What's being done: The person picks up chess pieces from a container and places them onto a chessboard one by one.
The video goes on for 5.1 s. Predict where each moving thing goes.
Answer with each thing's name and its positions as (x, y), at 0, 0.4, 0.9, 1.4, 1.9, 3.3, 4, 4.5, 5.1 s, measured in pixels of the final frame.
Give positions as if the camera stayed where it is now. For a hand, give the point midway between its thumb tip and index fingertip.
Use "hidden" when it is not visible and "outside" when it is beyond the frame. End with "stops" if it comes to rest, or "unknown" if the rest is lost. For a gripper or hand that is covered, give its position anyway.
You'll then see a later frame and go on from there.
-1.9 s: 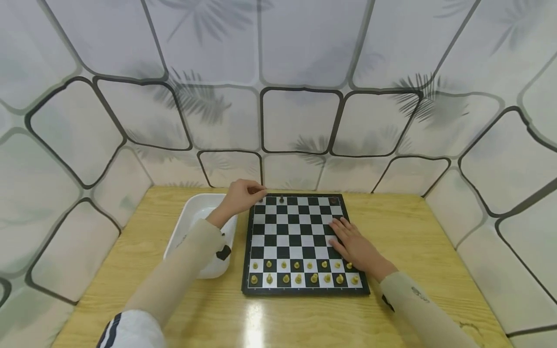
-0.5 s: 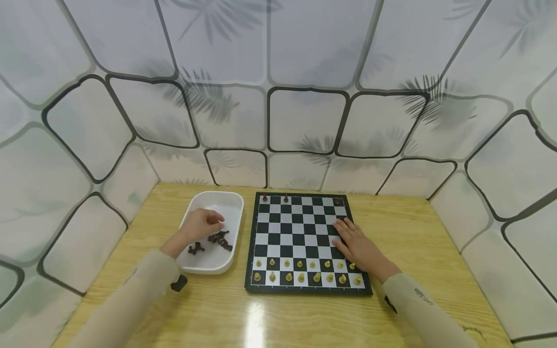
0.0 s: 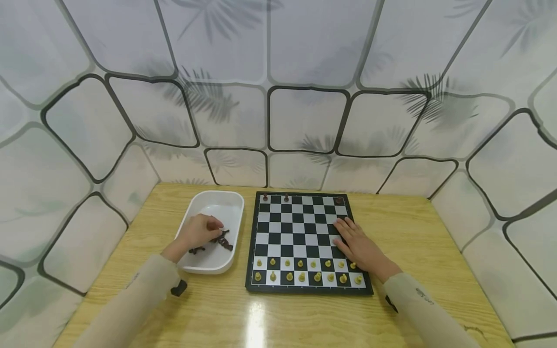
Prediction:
dark brown chess pawn: (224, 233) (224, 233) (226, 232) (226, 226) (226, 224) (251, 198) (268, 201) (272, 203) (272, 206)
left hand: (222, 229) (224, 231) (226, 233) (225, 227) (225, 226) (250, 199) (268, 201) (271, 203) (270, 206)

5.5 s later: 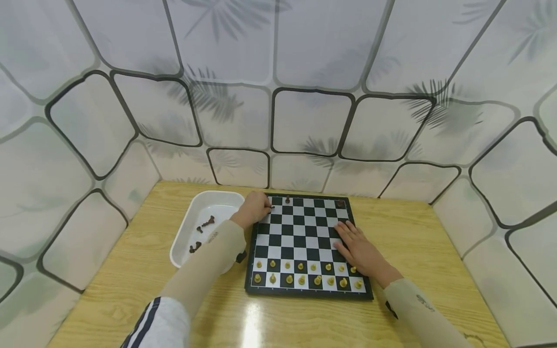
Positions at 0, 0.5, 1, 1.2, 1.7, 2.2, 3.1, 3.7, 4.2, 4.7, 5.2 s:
left hand: (271, 208) (266, 211) (267, 204) (268, 199) (249, 192) (233, 200) (220, 226) (220, 231) stops

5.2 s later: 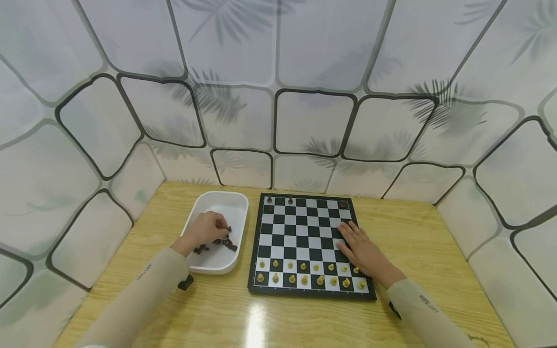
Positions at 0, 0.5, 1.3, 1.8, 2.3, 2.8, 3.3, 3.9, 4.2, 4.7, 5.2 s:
dark brown chess bishop: (227, 228) (228, 227) (227, 221) (225, 214) hidden hidden hidden hidden (299, 196) (309, 197) (318, 199)
left hand: (227, 230) (230, 229) (230, 221) (230, 216) (234, 207) (247, 194) (268, 192) (294, 197) (303, 197) (317, 195) (322, 199)

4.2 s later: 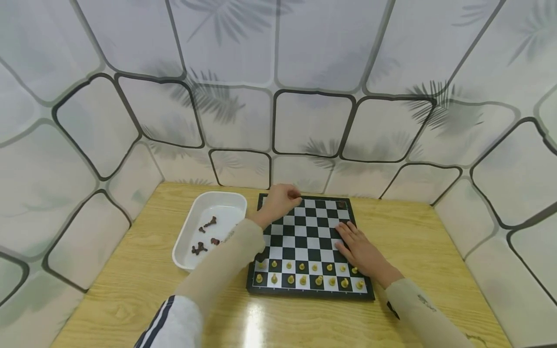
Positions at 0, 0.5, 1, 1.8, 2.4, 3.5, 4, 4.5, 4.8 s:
dark brown chess bishop: (298, 196) (308, 198) (317, 199) (318, 203) stops
left hand: (301, 197) (315, 195) (320, 199) (323, 204) (324, 203) (321, 201) (323, 197) (319, 183) (305, 186)

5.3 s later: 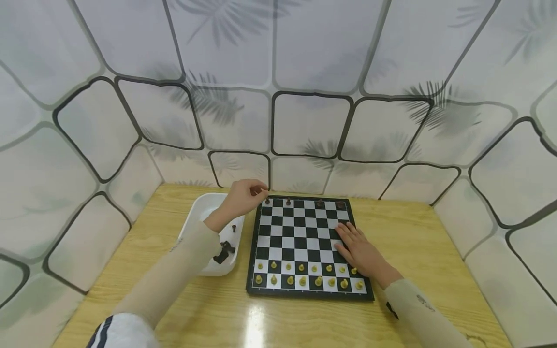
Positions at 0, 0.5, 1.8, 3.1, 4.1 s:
dark brown chess pawn: (233, 228) (233, 228) (233, 228) (229, 214) (264, 200)
left hand: (268, 191) (233, 206) (234, 229) (236, 216) (265, 201)

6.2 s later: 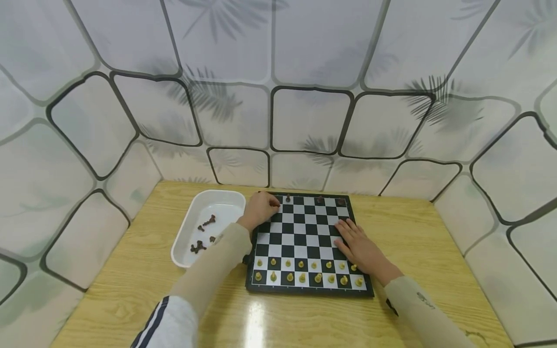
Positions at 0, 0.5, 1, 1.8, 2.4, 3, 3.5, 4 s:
left hand: (280, 206) (281, 206) (280, 205) (256, 186) (219, 205) (215, 214) (214, 218) (214, 220)

